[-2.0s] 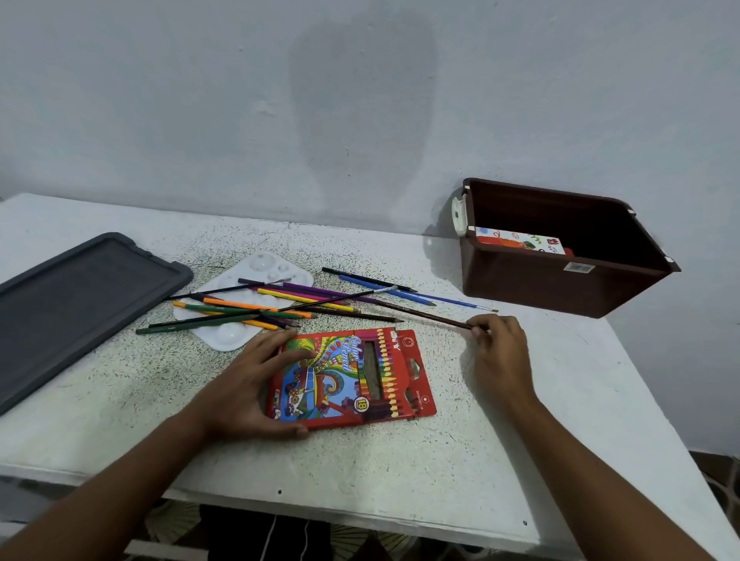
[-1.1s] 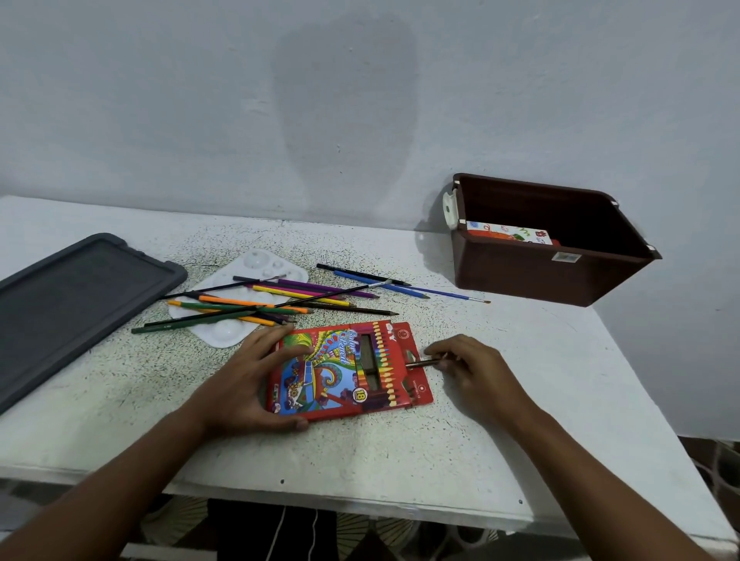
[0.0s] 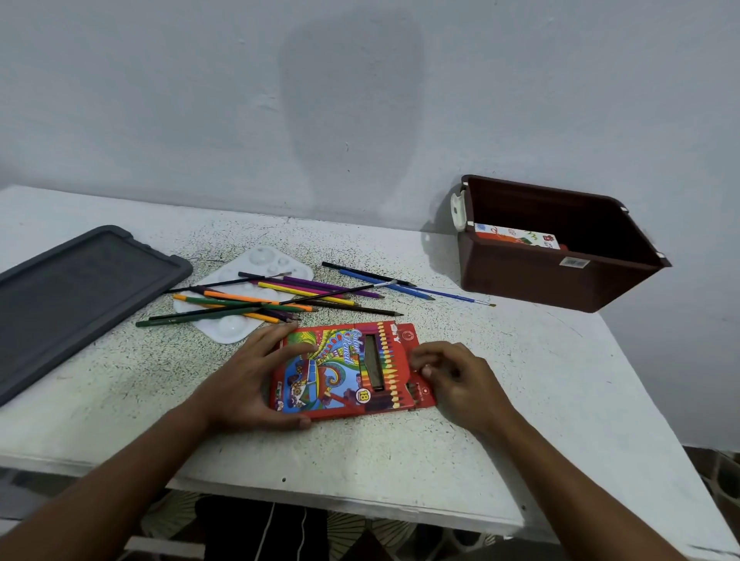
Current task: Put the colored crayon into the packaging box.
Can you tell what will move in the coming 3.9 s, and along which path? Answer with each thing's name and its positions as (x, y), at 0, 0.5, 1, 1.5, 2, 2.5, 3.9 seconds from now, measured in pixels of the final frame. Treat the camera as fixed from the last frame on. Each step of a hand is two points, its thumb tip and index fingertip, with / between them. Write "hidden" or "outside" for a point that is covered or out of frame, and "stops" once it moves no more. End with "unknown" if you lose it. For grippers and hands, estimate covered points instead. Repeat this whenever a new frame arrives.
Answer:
blue pencil: (386, 286) (386, 286) (394, 296) (460, 314) (458, 345) (411, 371) hidden
right hand: (426, 366)/(413, 354) (420, 303)/(414, 286) (434, 308)/(429, 303) (510, 337)/(500, 331) (516, 349)/(501, 345) (426, 369)/(413, 352) (415, 288)/(408, 277)

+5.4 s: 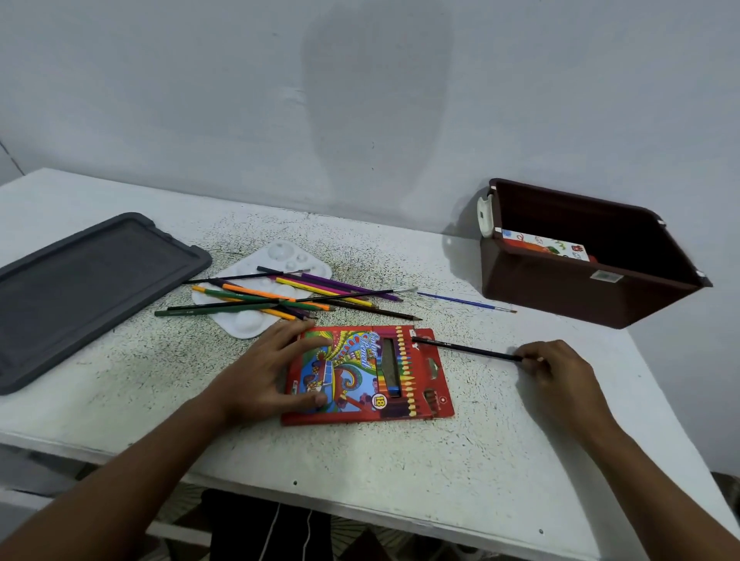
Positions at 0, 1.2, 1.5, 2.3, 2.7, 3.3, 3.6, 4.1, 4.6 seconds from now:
dark brown pencil: (371, 310) (371, 310) (371, 310) (364, 308) (419, 320) (440, 365) hidden hidden hidden
left hand: (324, 394)/(329, 340) (319, 426)/(331, 345) (319, 425)/(328, 343) (315, 423)/(324, 343) stops
right hand: (529, 362)/(514, 357) (424, 376)/(419, 373) (423, 376)/(417, 374) (407, 313)/(400, 307) (474, 327)/(462, 320) (481, 361)/(462, 357) (440, 367)/(419, 363) (428, 371)/(411, 358) (395, 295)/(389, 287)

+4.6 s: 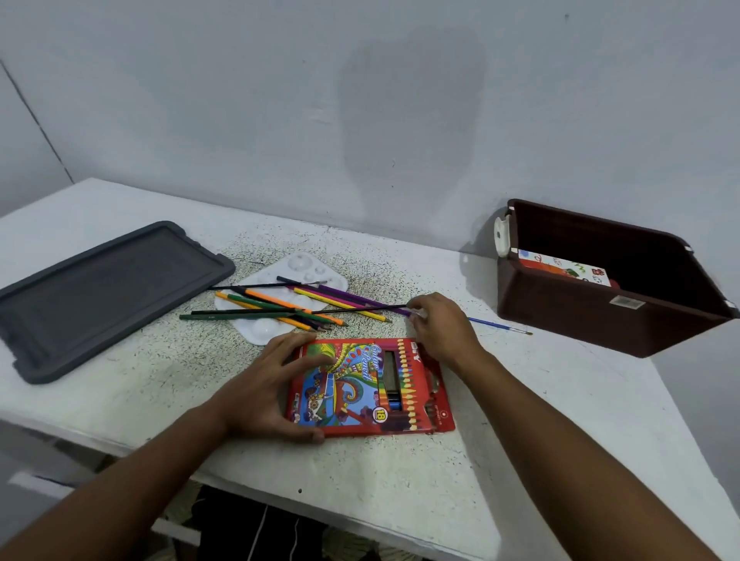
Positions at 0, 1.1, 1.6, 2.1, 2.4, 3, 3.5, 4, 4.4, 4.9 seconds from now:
red colored pencil box: (369, 386) (357, 388) (356, 389) (359, 388) (358, 388) (357, 388) stops
purple pencil: (365, 302) (450, 344) (456, 343) (465, 369) (432, 380) hidden hidden hidden hidden hidden
black paintbrush: (371, 309) (455, 348) (462, 323) stops
yellow pencil: (341, 305) (341, 305) (341, 305) (341, 305) (341, 305) (341, 305) (341, 305) (338, 306) (371, 313) (469, 367)
left hand: (323, 431)/(331, 354) (312, 433)/(321, 357) (312, 436)/(321, 361) (314, 434)/(321, 358) (314, 435)/(321, 358) (312, 433)/(320, 356) (310, 435)/(317, 356) stops
right hand: (412, 312)/(407, 303) (503, 355)/(490, 345) (509, 361)/(493, 359) (516, 369)/(502, 372) (462, 375)/(444, 367) (426, 384)/(413, 370) (386, 321)/(383, 316) (377, 319)/(376, 315) (425, 319)/(415, 317) (530, 372)/(515, 365)

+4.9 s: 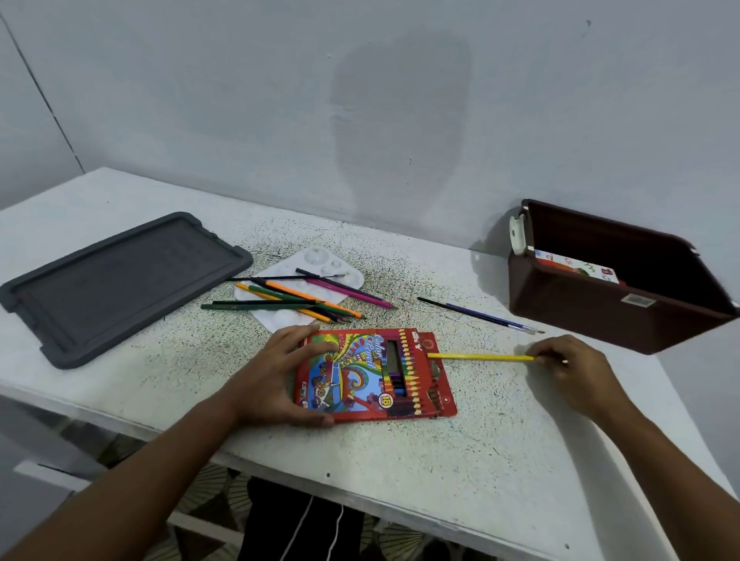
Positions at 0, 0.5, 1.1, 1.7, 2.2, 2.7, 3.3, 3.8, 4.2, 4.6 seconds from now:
yellow pencil: (483, 357) (430, 360) hidden hidden hidden hidden hidden hidden hidden hidden
pink pencil: (351, 294) (351, 294) (351, 294) (351, 294) (351, 294) (353, 297) (466, 320) (465, 355) (432, 354) hidden
right hand: (541, 362)/(528, 356) (454, 356)/(436, 348) (438, 364)/(426, 349) (411, 316)/(408, 308) (384, 303)/(386, 293) (394, 304)/(389, 301) (524, 328)/(515, 326) (511, 356)/(498, 354) (439, 351)/(432, 355) (429, 359)/(428, 360)

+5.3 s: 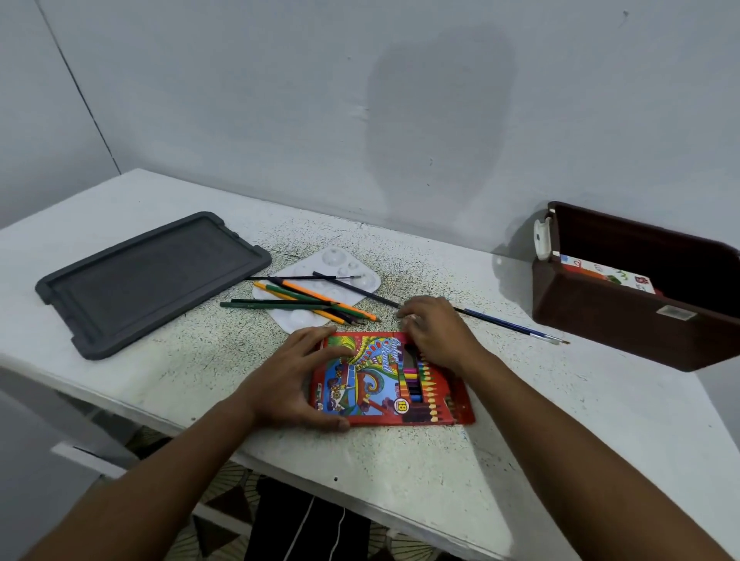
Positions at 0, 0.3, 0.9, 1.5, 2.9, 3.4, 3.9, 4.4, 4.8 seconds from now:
red colored pencil box: (390, 378) (390, 378) (389, 379) (388, 381) (345, 375) stops
dark gray pencil: (360, 290) (356, 290) (434, 319) (495, 362) hidden hidden hidden hidden hidden
blackish-green pencil: (283, 302) (283, 302) (283, 302) (283, 302) (283, 302) (283, 302) (326, 292) (449, 332) (430, 347)
left hand: (348, 421)/(352, 348) (347, 422)/(352, 347) (348, 425)/(353, 346) (344, 429)/(352, 348) (303, 425)/(307, 346) stops
right hand: (401, 319)/(396, 318) (388, 304)/(386, 295) (488, 325)/(475, 319) (554, 369)/(533, 366) (349, 308)/(344, 294) (332, 299)/(326, 293) (382, 293)/(373, 292) (507, 337)/(497, 331) (458, 346)/(447, 344)

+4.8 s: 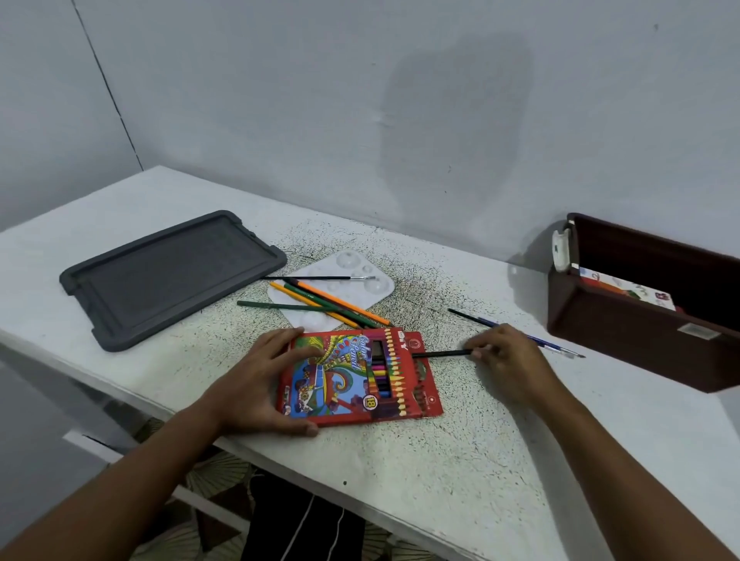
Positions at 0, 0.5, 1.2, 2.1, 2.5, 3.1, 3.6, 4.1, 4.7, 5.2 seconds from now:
green pencil: (291, 307) (291, 307) (291, 307) (355, 295) (463, 335) (416, 349) hidden hidden hidden hidden
green pencil: (331, 305) (331, 305) (331, 305) (331, 305) (331, 305) (331, 305) (331, 305) (331, 305) (331, 305) (371, 296)
right hand: (469, 354)/(458, 351) (413, 353)/(408, 348) (363, 310)/(360, 299) (407, 297)/(399, 295) (518, 347)/(509, 340) (431, 349)/(417, 348) (419, 357)/(410, 352) (409, 336)/(405, 331) (360, 320)/(363, 313) (418, 312)/(415, 310)

